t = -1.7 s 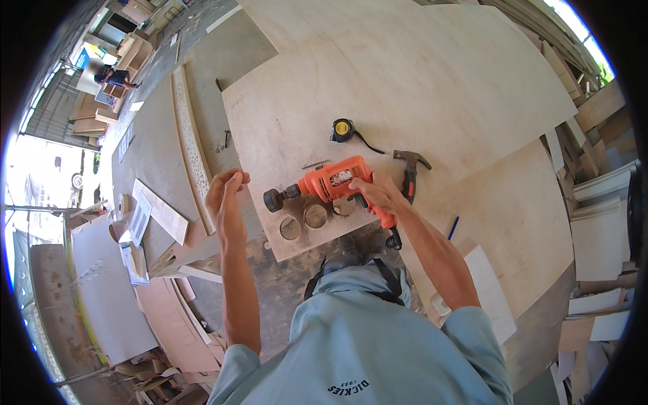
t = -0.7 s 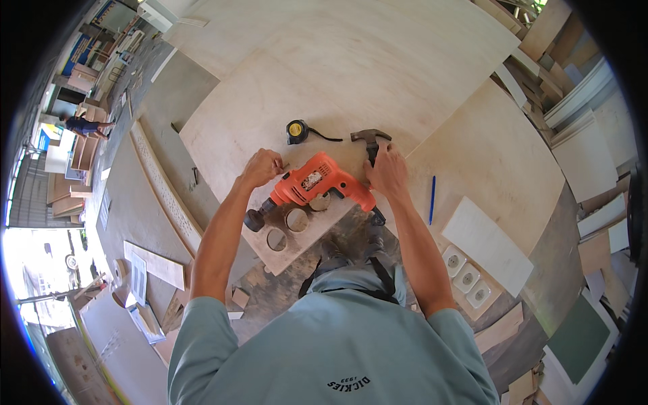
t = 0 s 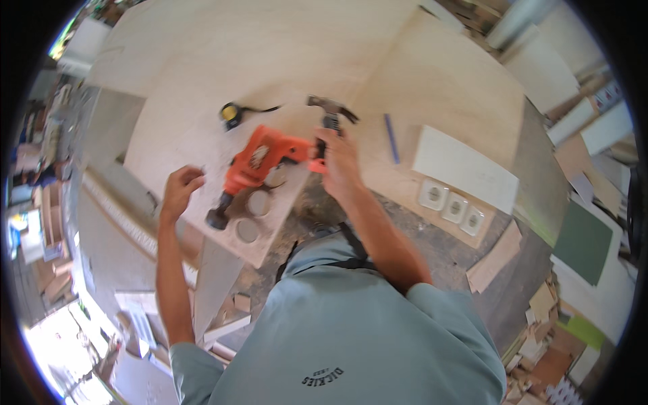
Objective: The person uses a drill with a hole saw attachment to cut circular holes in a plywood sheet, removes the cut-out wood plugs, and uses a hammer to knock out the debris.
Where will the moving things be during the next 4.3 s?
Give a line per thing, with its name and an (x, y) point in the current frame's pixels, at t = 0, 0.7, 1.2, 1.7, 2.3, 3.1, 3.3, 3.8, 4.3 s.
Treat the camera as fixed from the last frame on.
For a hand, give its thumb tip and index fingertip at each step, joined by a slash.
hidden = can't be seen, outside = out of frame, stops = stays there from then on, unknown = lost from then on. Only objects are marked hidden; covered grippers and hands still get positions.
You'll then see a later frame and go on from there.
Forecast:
claw hammer with black and orange handle: (328, 126) (281, 194) (255, 199) (242, 178) (232, 196) (251, 148) (287, 111) (312, 104) (312, 104)
thin metal nail: (201, 170) (217, 195) (220, 198) (219, 198) hidden hidden hidden (188, 227) (191, 262)
left hand: (203, 180)/(202, 175) (218, 197)/(218, 194) (219, 201)/(219, 199) (219, 202)/(218, 200) (219, 206)/(219, 203) (218, 207)/(217, 205) (218, 193)/(216, 192) (182, 221)/(180, 220) (184, 255)/(183, 255)
right hand: (316, 128)/(324, 130) (278, 206)/(283, 192) (254, 212)/(257, 199) (237, 194)/(240, 181) (237, 196)/(239, 187) (256, 160)/(260, 140) (290, 121)/(294, 105) (262, 143)/(255, 123) (232, 199)/(222, 198)

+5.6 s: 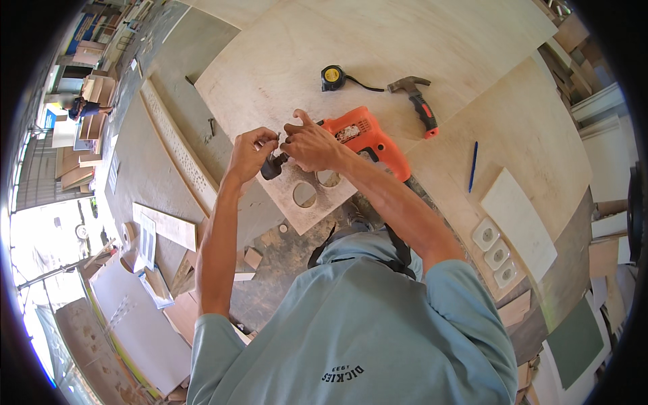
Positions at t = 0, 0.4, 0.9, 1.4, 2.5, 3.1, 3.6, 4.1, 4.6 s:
claw hammer with black and orange handle: (418, 102) (418, 102) (417, 99) (417, 111) (318, 144) (301, 162) (309, 154) (409, 101) (453, 108)
thin metal nail: (277, 139) (279, 141) (285, 144) (285, 146) (284, 153) (285, 158) (286, 162) (224, 169) hidden
left hand: (275, 143)/(275, 140) (276, 145)/(277, 141) (283, 147)/(284, 145) (284, 148)/(285, 146) (282, 156)/(283, 154) (281, 164)/(280, 164) (284, 165)/(286, 159) (225, 169)/(230, 160) (284, 207)/(266, 182)
right hand: (297, 156)/(295, 153) (309, 140)/(301, 133) (415, 113)/(430, 103) (407, 119)/(414, 121) (306, 158)/(319, 152) (301, 170)/(312, 162) (308, 165)/(320, 155) (407, 110)/(413, 108) (451, 110)/(453, 113)

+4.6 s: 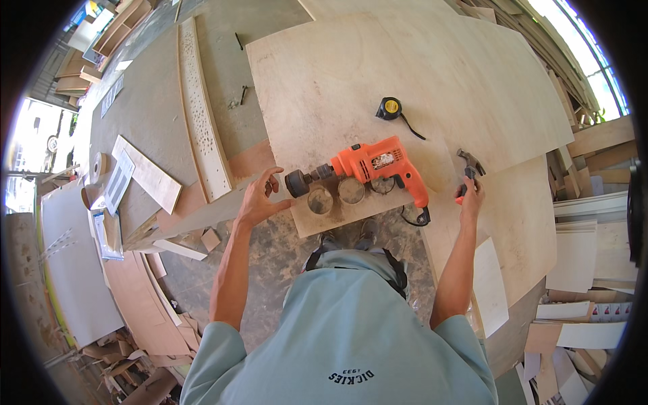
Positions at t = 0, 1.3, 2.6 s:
orange drill with hole saw: (375, 161) (375, 165) (229, 205)
left hand: (292, 204)/(283, 174) (253, 261)/(256, 257) (210, 265)/(204, 260)
right hand: (465, 175)/(465, 178) (389, 206)/(405, 188) (242, 250)/(247, 240)

